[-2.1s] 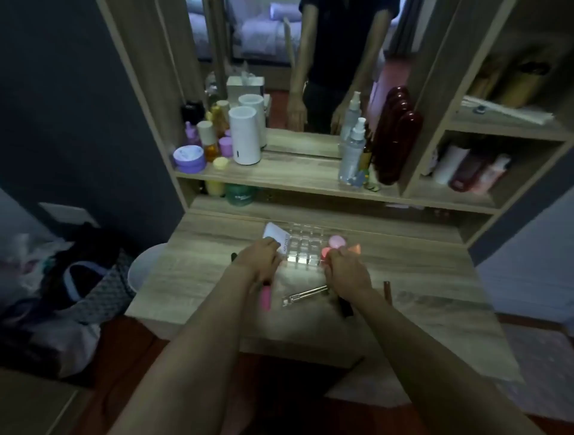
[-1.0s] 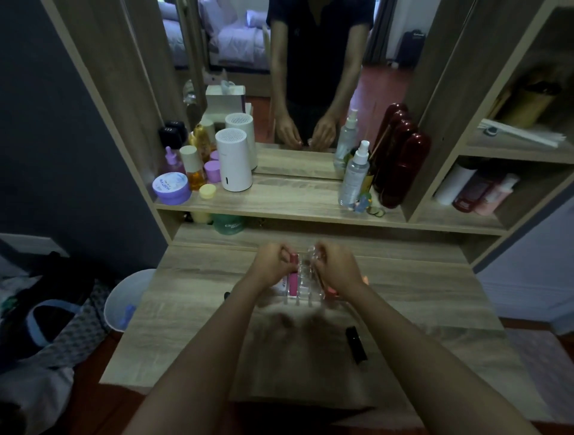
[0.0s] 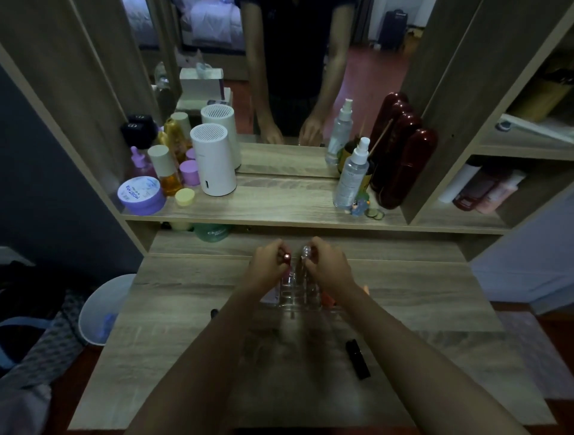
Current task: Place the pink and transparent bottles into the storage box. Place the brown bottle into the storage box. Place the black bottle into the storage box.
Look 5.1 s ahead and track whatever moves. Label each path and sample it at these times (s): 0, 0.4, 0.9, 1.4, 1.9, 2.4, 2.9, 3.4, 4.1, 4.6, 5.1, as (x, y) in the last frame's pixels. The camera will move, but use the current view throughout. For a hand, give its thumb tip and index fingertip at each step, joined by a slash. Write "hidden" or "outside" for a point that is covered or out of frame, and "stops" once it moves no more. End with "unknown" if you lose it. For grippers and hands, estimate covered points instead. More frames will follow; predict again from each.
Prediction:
slim brown bottle: (406, 347) (406, 347) (406, 347) (407, 358) (403, 344) (341, 255) (313, 264) stops
round black bottle with silver band: (214, 314) (214, 314) (214, 314) (214, 314) (214, 314) (214, 314) (214, 314) (214, 314) (222, 340) (233, 341) (276, 305)
square black bottle: (358, 359) (358, 359) (358, 359) (358, 359) (358, 359) (358, 359) (358, 359) (358, 359) (358, 359) (359, 356) (352, 328)
left hand: (285, 264)/(289, 255) (290, 264)/(290, 247) (295, 259)/(283, 237) (277, 266)/(265, 241) (227, 293)/(222, 291) (239, 290)/(242, 289) (240, 291)/(243, 289) (219, 299)/(218, 300) (227, 337)/(238, 336) (237, 340)/(241, 333) (279, 296)/(281, 284)
right hand: (307, 257)/(306, 252) (307, 265)/(309, 248) (397, 337)/(399, 326) (396, 339)/(400, 320) (396, 343)/(403, 343) (352, 254)/(347, 249) (325, 264)/(315, 262) (322, 265)/(310, 260) (367, 351)/(371, 348) (363, 362)/(349, 343) (349, 332)/(348, 307)

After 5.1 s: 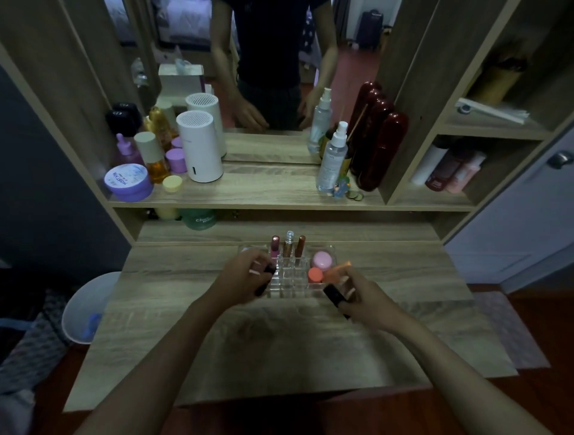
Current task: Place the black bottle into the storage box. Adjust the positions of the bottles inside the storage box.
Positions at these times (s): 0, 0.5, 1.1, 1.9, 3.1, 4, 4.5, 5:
round black bottle with silver band: (265, 278) (276, 252) (274, 257) (279, 258) (273, 259) (267, 250) (284, 256) (276, 257)
square black bottle: (337, 300) (298, 254) (289, 257) (287, 257) (286, 260) stops
left hand: (268, 273)/(270, 262) (274, 252)/(274, 241) (274, 259)/(274, 250) (274, 259)/(272, 248) (273, 261)/(272, 251) (264, 247)/(261, 242) (260, 253)/(262, 248) (277, 263)/(275, 254)
right hand: (335, 301)/(333, 279) (300, 254)/(297, 250) (294, 257)/(287, 253) (299, 252)/(292, 248) (290, 257)/(291, 251) (279, 259)/(279, 251) (286, 248)/(284, 243) (280, 252)/(278, 249)

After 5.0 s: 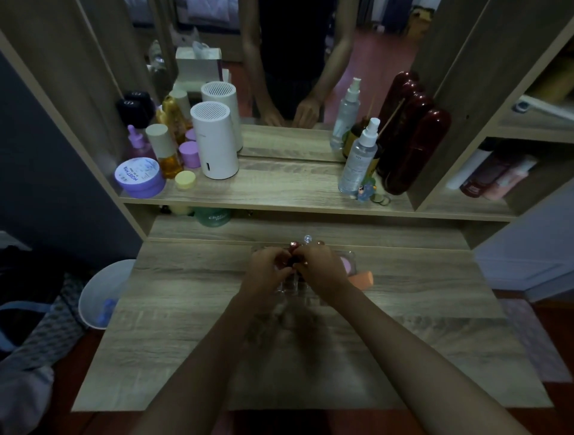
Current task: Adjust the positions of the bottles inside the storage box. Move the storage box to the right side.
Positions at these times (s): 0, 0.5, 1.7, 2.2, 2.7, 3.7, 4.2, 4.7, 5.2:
clear plastic storage box: (301, 280) (301, 280) (301, 280) (301, 280) (301, 280) (304, 274) (335, 274) (411, 276) (453, 275)
pink lip gloss bottle: (293, 247) (293, 247) (293, 248) (292, 249) (292, 251) (291, 250) (317, 252) (381, 255) (421, 256)
transparent bottle with silver cap: (308, 239) (308, 239) (308, 239) (308, 239) (308, 239) (308, 245) (341, 246) (419, 249) (465, 252)
slim brown bottle: (321, 243) (321, 243) (317, 251) (317, 252) (317, 253) (317, 253) (343, 255) (409, 257) (447, 260)
round black bottle with silver band: (291, 263) (290, 265) (290, 266) (290, 266) (290, 266) (290, 265) (319, 266) (388, 269) (428, 269)
square black bottle: (302, 274) (303, 269) (304, 266) (304, 266) (304, 266) (303, 267) (332, 268) (401, 270) (442, 272)
left hand: (292, 269)/(290, 259) (291, 269)/(289, 259) (293, 253)/(292, 242) (290, 253)/(288, 239) (276, 245)/(273, 233) (245, 276)/(247, 269) (274, 276)/(276, 269) (340, 278)/(343, 272) (376, 277)/(381, 271)
right hand: (297, 258)/(293, 254) (311, 257)/(306, 259) (323, 243)/(322, 242) (323, 247)/(323, 244) (334, 246)/(334, 237) (367, 302)/(358, 305) (392, 303)/(383, 303) (451, 300)/(447, 301) (489, 304)/(495, 306)

